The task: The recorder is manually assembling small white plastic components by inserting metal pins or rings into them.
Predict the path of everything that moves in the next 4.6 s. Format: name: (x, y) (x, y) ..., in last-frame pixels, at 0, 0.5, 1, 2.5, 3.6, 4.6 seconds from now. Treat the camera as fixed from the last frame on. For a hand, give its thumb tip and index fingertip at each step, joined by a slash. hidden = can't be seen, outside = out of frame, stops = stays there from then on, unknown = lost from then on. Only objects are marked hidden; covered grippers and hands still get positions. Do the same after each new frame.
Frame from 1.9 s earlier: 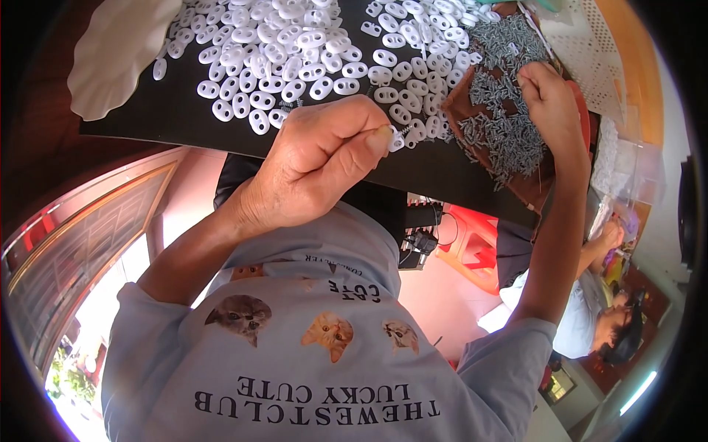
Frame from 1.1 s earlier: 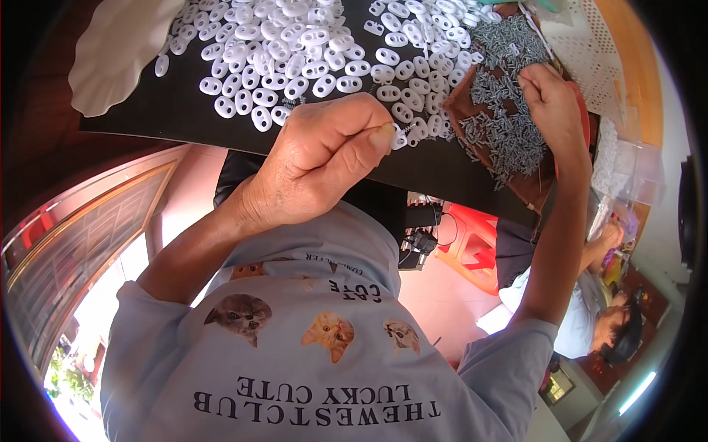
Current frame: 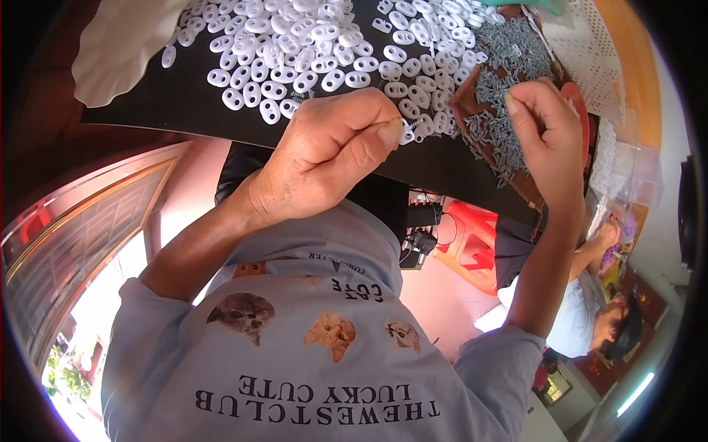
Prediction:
right hand: (514, 102)/(517, 99) (491, 110)/(496, 106) (481, 119)/(486, 115) (437, 104)/(443, 98) (492, 93)/(496, 90) (522, 93)/(523, 91)

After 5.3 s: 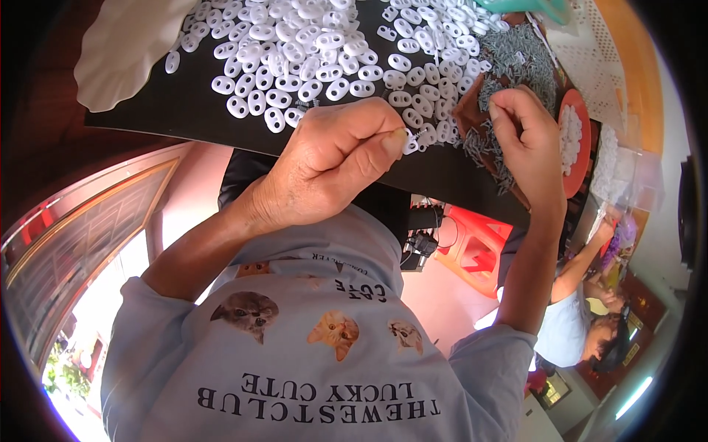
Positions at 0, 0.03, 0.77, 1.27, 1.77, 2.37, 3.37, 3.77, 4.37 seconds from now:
right hand: (498, 109)/(500, 104) (497, 109)/(499, 104) (516, 102)/(518, 103) (503, 101)/(509, 97) (516, 102)/(522, 111) (518, 112)/(525, 122) (439, 118)/(446, 121) (422, 98)/(423, 101) (428, 103)/(432, 119)

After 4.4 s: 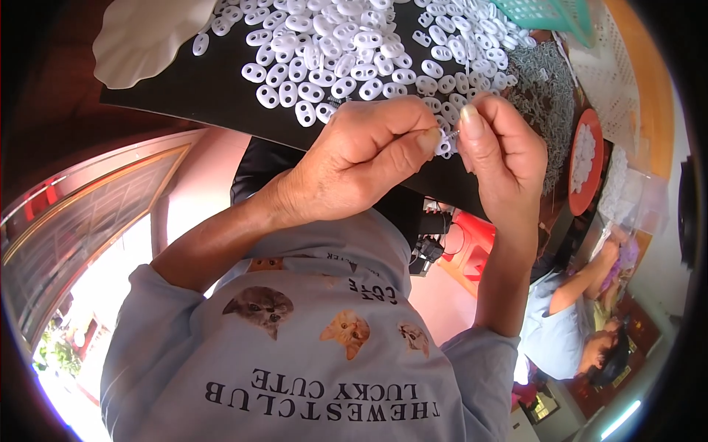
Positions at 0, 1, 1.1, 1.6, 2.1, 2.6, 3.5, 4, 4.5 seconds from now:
small white plastic cord-lock insert: (442, 145) (446, 157) (450, 163) (451, 166) (444, 160) (436, 144) (434, 146) stops
white oval two-hole plastic shell: (433, 69) (433, 69) (433, 69) (433, 69) (433, 69) (436, 65) (443, 58) (445, 62) (448, 60)
left hand: (426, 138)/(424, 155) (432, 151)/(428, 159) (438, 159)/(433, 162) (436, 162)/(432, 173) (438, 152)/(432, 164) (423, 139)/(417, 149) stops
right hand: (463, 113)/(464, 129) (498, 132)/(502, 124) (469, 136)/(471, 125) (461, 156)/(474, 155) (451, 144)/(459, 148) (449, 62)/(445, 50) (456, 68)/(451, 50) (453, 67)/(459, 56) (451, 63)/(461, 54)

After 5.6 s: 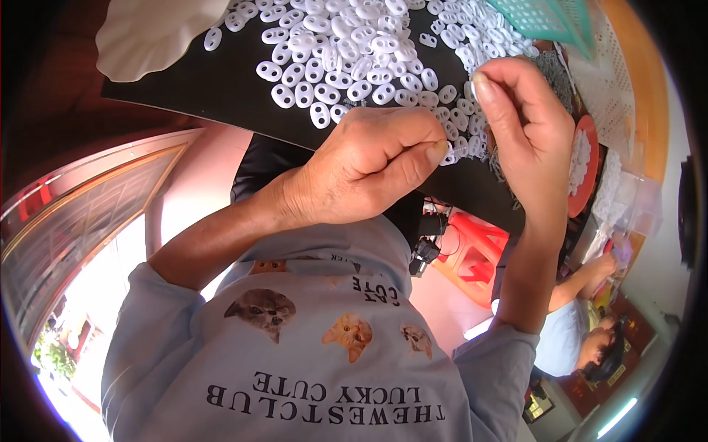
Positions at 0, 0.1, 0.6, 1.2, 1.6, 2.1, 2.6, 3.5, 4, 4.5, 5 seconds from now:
small white plastic cord-lock insert: (448, 156) (446, 154) (446, 152) (450, 153) (447, 139) stops
small metal spring: hidden hidden (454, 144) (459, 144) (459, 130) stops
white oval two-hole plastic shell: (475, 88) (485, 107) (480, 139) (471, 135) (479, 140) (475, 134) (448, 117) hidden hidden hidden (456, 129)
left hand: (438, 150)/(429, 159) (436, 148)/(426, 160) (436, 144)/(427, 161) (437, 145)/(433, 158) (433, 130)/(433, 149) (434, 135)/(435, 151) stops
right hand: (479, 84)/(485, 79) (490, 96)/(493, 95) (482, 126)/(487, 128) (467, 132)/(477, 134) (481, 129)/(482, 134) (480, 124)/(477, 126) (445, 120)/(450, 117) (444, 130)/(453, 132) (445, 132)/(452, 133) (448, 130)/(451, 131) (452, 127)/(455, 130)

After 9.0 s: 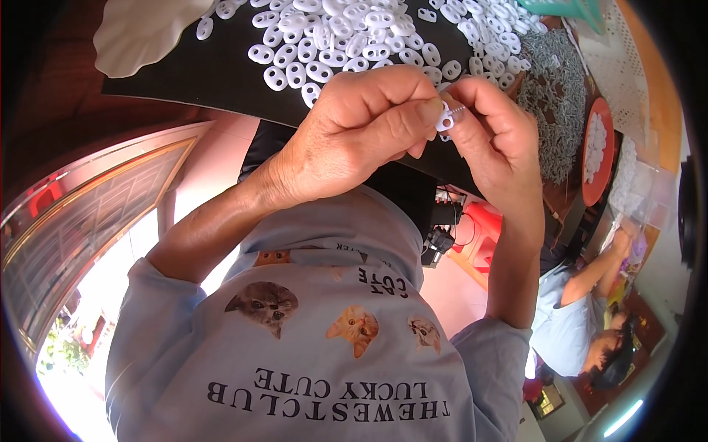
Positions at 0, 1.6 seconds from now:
right hand: (442, 108)/(448, 107) (490, 91)/(478, 98)

